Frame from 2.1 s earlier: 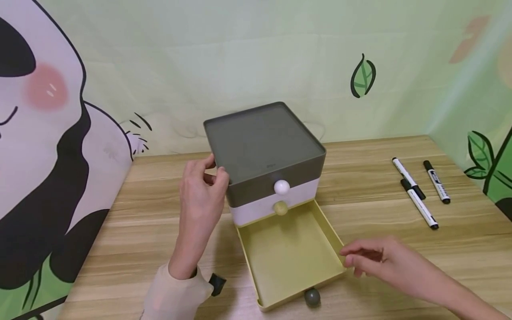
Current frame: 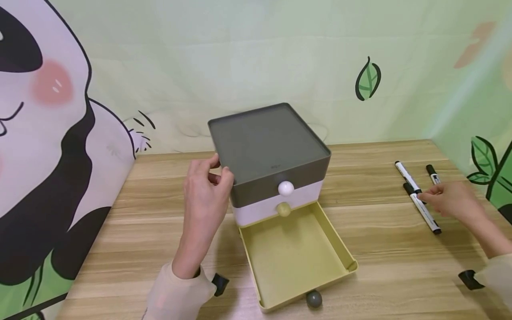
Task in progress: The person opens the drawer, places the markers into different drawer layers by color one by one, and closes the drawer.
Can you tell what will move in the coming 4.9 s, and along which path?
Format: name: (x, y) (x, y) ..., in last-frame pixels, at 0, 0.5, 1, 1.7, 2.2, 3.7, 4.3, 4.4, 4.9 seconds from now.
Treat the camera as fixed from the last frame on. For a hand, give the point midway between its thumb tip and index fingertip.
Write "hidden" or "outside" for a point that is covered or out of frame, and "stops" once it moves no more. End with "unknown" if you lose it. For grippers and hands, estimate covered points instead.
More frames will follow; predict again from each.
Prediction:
white marker with black cap: (422, 208) (420, 208) (421, 207) (421, 206) (424, 195) (330, 222) (320, 236) (319, 237) (313, 238)

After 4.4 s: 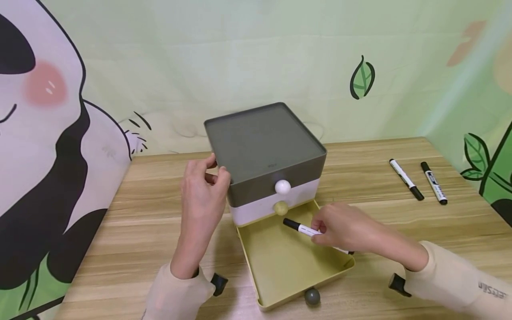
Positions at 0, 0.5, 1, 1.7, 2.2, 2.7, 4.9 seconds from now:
white marker with black cap: (316, 235) (310, 236) (298, 255) stops
right hand: (308, 233) (303, 231) (314, 221) (359, 192) (388, 172) (401, 160) unknown

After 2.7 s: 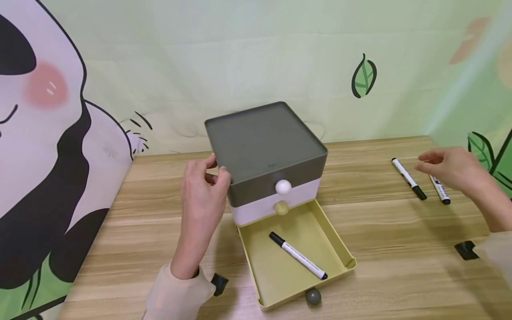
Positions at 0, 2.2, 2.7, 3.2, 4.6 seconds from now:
white marker with black cap: (409, 179) hidden (407, 179) (411, 175) (403, 170)

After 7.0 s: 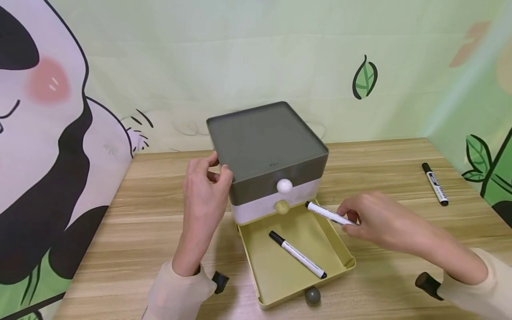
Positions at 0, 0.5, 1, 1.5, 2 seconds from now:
white marker with black cap: (340, 220) (330, 224) (321, 227) (309, 243) (309, 243)
right hand: (330, 221) (320, 224) (313, 226) (319, 219) (346, 196)

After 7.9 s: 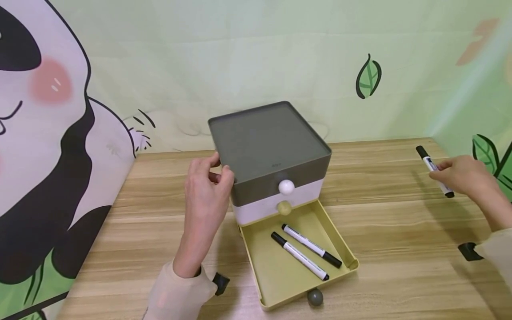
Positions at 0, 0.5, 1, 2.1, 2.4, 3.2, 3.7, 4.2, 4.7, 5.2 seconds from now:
black-capped marker with bold label: hidden (426, 168) (416, 172) (375, 201) (360, 212) (316, 232) (299, 241) (287, 263) stops

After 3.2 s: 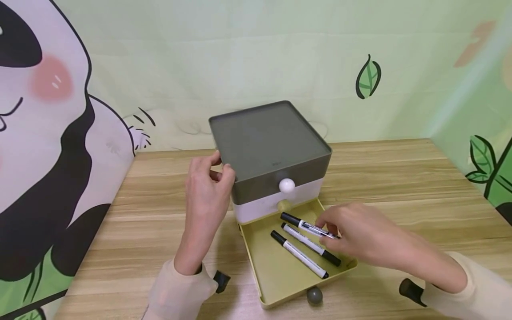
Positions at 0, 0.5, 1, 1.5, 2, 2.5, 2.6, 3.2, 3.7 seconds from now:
black-capped marker with bold label: (316, 231) (298, 240) (287, 261) stops
right hand: (309, 231) (293, 238) (287, 240) (305, 251) (317, 264) (316, 274) (316, 277) (312, 288) (310, 290)

